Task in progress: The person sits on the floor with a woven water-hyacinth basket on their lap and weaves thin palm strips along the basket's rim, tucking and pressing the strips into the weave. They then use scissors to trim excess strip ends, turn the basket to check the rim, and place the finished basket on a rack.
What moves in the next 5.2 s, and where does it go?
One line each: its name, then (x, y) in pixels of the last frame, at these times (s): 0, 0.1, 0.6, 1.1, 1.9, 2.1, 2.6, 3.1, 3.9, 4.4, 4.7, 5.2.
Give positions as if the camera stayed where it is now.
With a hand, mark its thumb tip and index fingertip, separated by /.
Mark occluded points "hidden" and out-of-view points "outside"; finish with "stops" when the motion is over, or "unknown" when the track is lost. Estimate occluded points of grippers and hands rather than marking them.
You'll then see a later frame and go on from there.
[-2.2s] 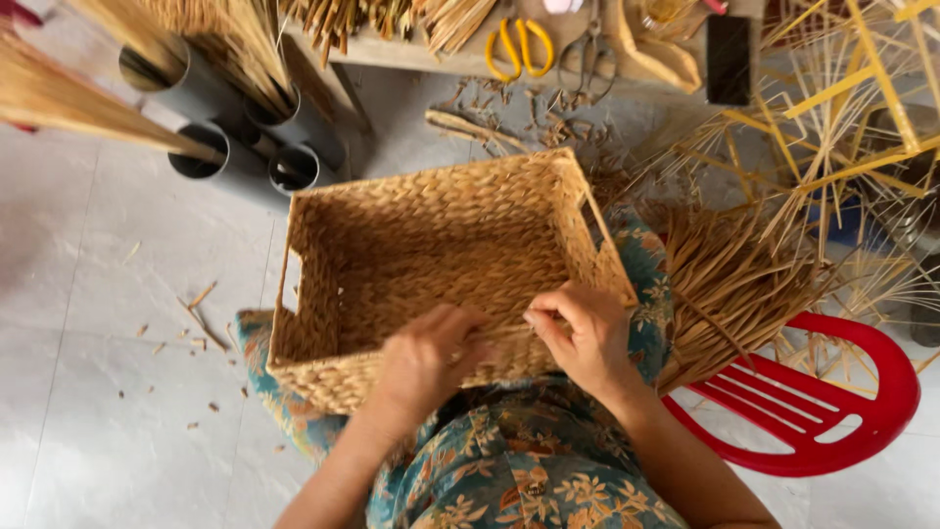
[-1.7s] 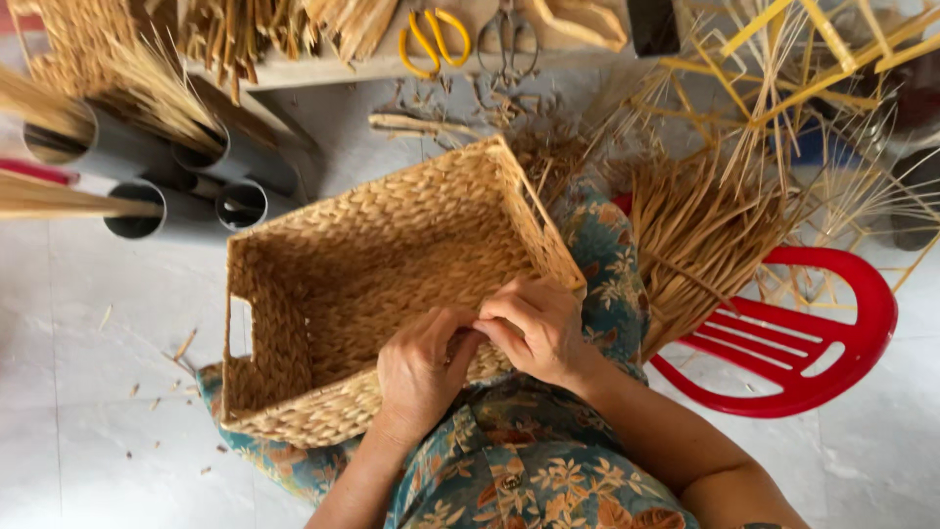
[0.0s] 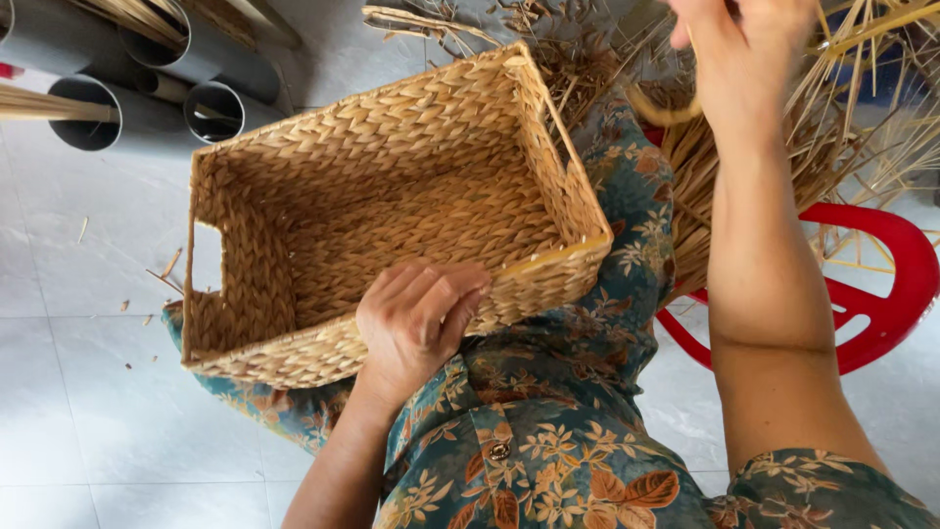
rectangular woven water-hyacinth basket: (394, 220) (394, 228) (383, 248) (383, 248) (383, 248) (383, 248) (379, 236) (429, 223) (422, 229) stops
wide flat tan strip: hidden (665, 58) (500, 330) (480, 267) (868, 137) outside hidden hidden hidden hidden hidden hidden
left hand: (482, 288)/(476, 281) (485, 287)/(478, 277) (467, 340)/(444, 331) (304, 324)/(303, 314) (456, 317)/(456, 286) (412, 290)/(411, 267) (456, 287)/(448, 274) (293, 172)/(291, 148) outside outside outside outside

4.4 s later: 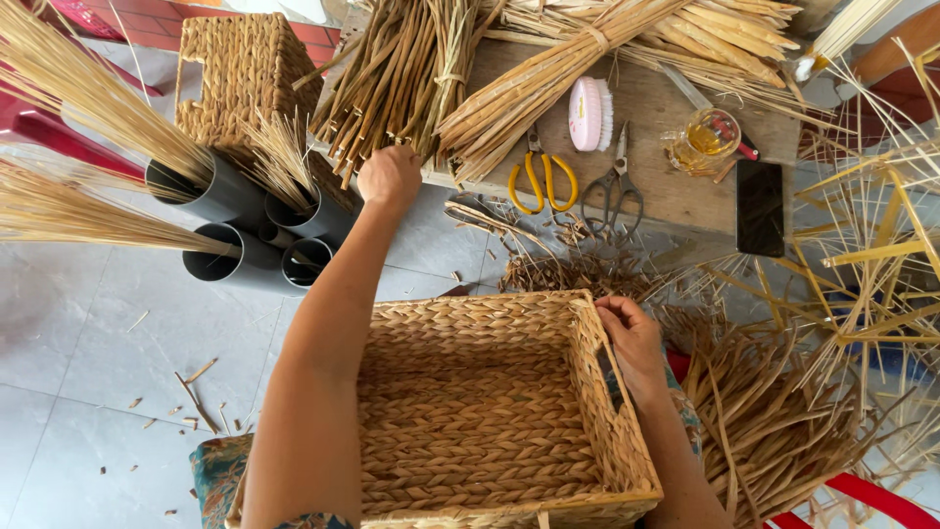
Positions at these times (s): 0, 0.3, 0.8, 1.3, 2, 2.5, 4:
rectangular woven water-hyacinth basket: (455, 419) (456, 419) (457, 421) (451, 419) (442, 463) stops
thin pale greenish strip: hidden hidden (441, 120) (431, 173) (621, 467) outside outside
left hand: (421, 152)/(412, 156) (432, 154)/(419, 153) (432, 166)/(430, 175) (406, 261)/(399, 272) outside outside outside/(533, 519)
right hand: (600, 308)/(593, 305) (600, 307)/(593, 305) (601, 308)/(594, 306) (600, 304)/(594, 301) (700, 482)/(656, 428) (776, 515)/(732, 488) outside/(606, 525)

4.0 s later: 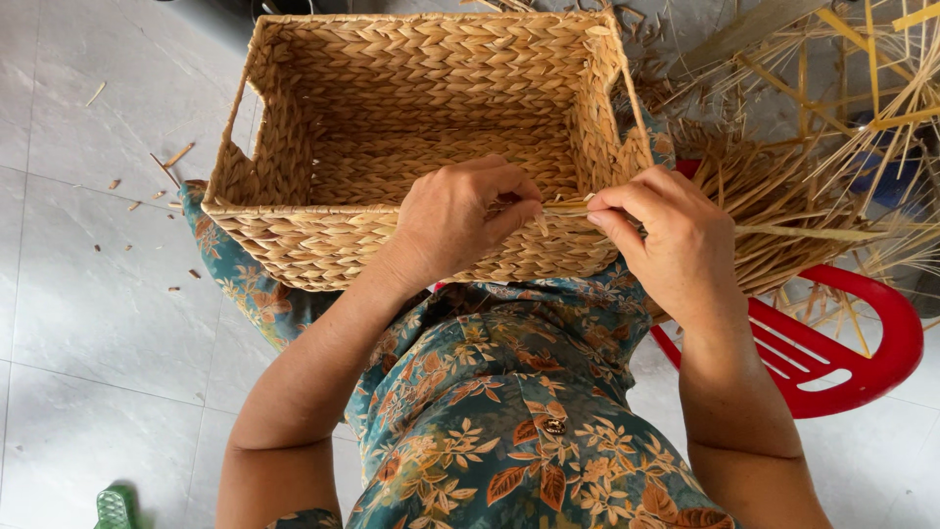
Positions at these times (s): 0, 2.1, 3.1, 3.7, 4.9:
thin pale greenish strip: (720, 226) (632, 60) (568, 60) (559, 67) (588, 368)
left hand: (534, 209)/(527, 198) (555, 189)/(537, 188) (550, 219)/(532, 201) (547, 223)/(525, 194) (538, 192)/(525, 191)
right hand: (590, 214)/(601, 201) outside/(635, 20) (565, 105)/(558, 110) (556, 122)/(550, 125) (570, 268)/(555, 255)

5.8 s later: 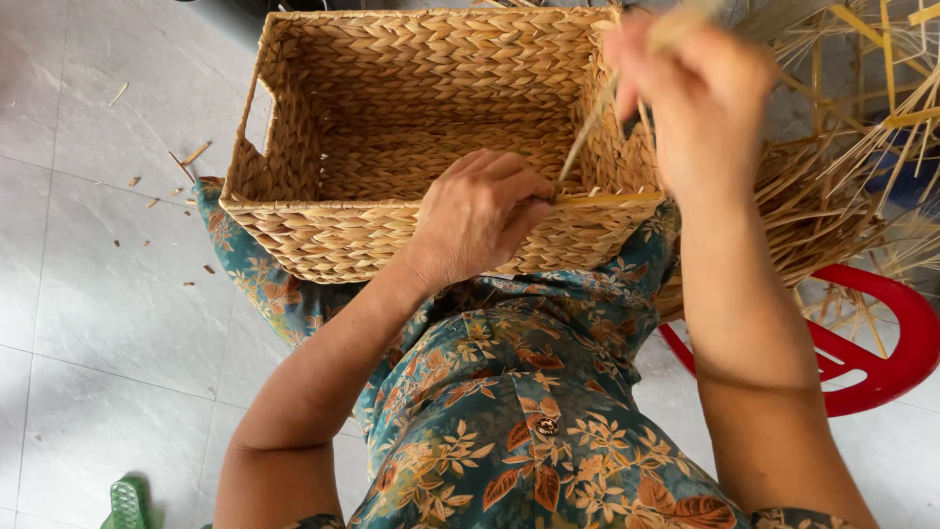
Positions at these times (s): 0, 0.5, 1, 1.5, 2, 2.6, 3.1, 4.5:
thin pale greenish strip: (654, 37) (606, 45) (570, 77) (564, 77) (564, 79) (557, 110) (667, 328) (627, 47)
left hand: (546, 207)/(541, 194) (550, 193)/(533, 190) (544, 214)/(532, 195) (537, 212)/(528, 185) (538, 214)/(529, 188) (546, 200)/(533, 193) (540, 195)/(528, 194) (556, 189)/(542, 188)

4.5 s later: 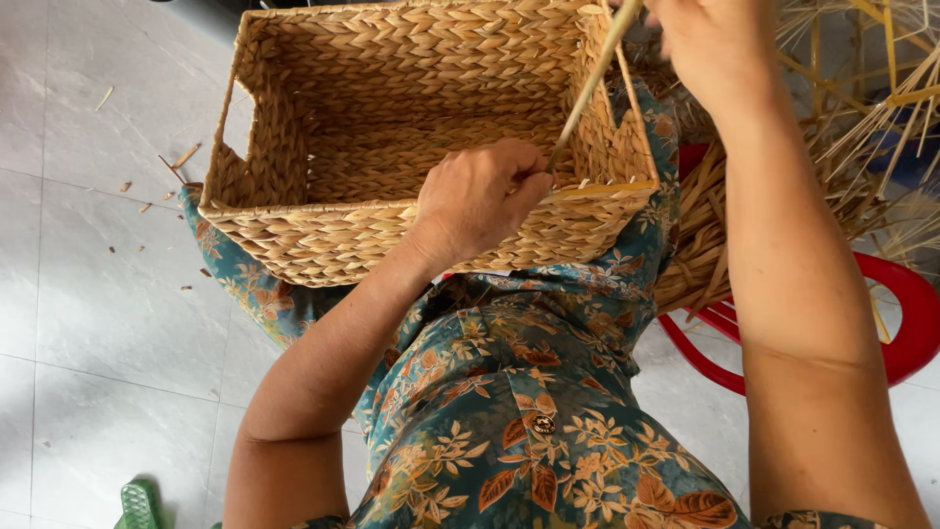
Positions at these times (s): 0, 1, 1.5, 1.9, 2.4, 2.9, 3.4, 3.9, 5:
thin pale greenish strip: (617, 32) (584, 82) (559, 143) (554, 107) (620, 323) (676, 284) (607, 41) (605, 48) (578, 147)
left hand: (548, 182)/(534, 181) (547, 209)/(531, 190) (540, 215)/(532, 188) (533, 189)/(525, 191) (528, 186)/(521, 193) (530, 208)/(534, 193) (549, 197)/(537, 191) (557, 206)/(538, 188) (546, 207)/(533, 192)
right hand: outside/(635, 13) (573, 92)/(561, 109) (560, 154)/(562, 155) (563, 220)/(563, 209) (590, 257)/(572, 240) (586, 283)/(584, 277) (593, 54)/(586, 55) outside/(626, 1) (561, 151)/(556, 143)

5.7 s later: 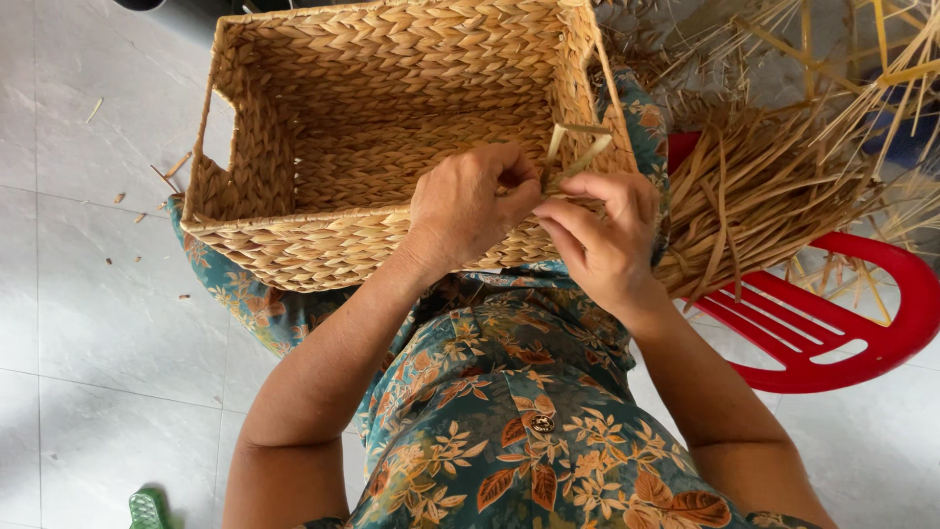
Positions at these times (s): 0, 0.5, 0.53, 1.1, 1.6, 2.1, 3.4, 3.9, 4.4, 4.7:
thin pale greenish strip: (580, 138) (645, 333) (652, 340) (639, 50) (592, 98) (591, 93) (674, 262) (680, 89) (588, 45) (552, 146)
left hand: (533, 187)/(522, 184) (534, 187)/(524, 181) (534, 188)/(525, 181) (558, 192)/(544, 182) (559, 187)/(541, 182) (551, 203)/(535, 186) (546, 180)/(528, 176) (562, 194)/(547, 188) (558, 186)/(543, 179) (553, 189)/(543, 180)
right hand: (543, 215)/(548, 207) (681, 389)/(695, 386) (699, 398)/(712, 395) outside (593, 96)/(577, 94) (552, 142)/(549, 133) (720, 273)/(733, 269) (802, 51)/(767, 66) unknown

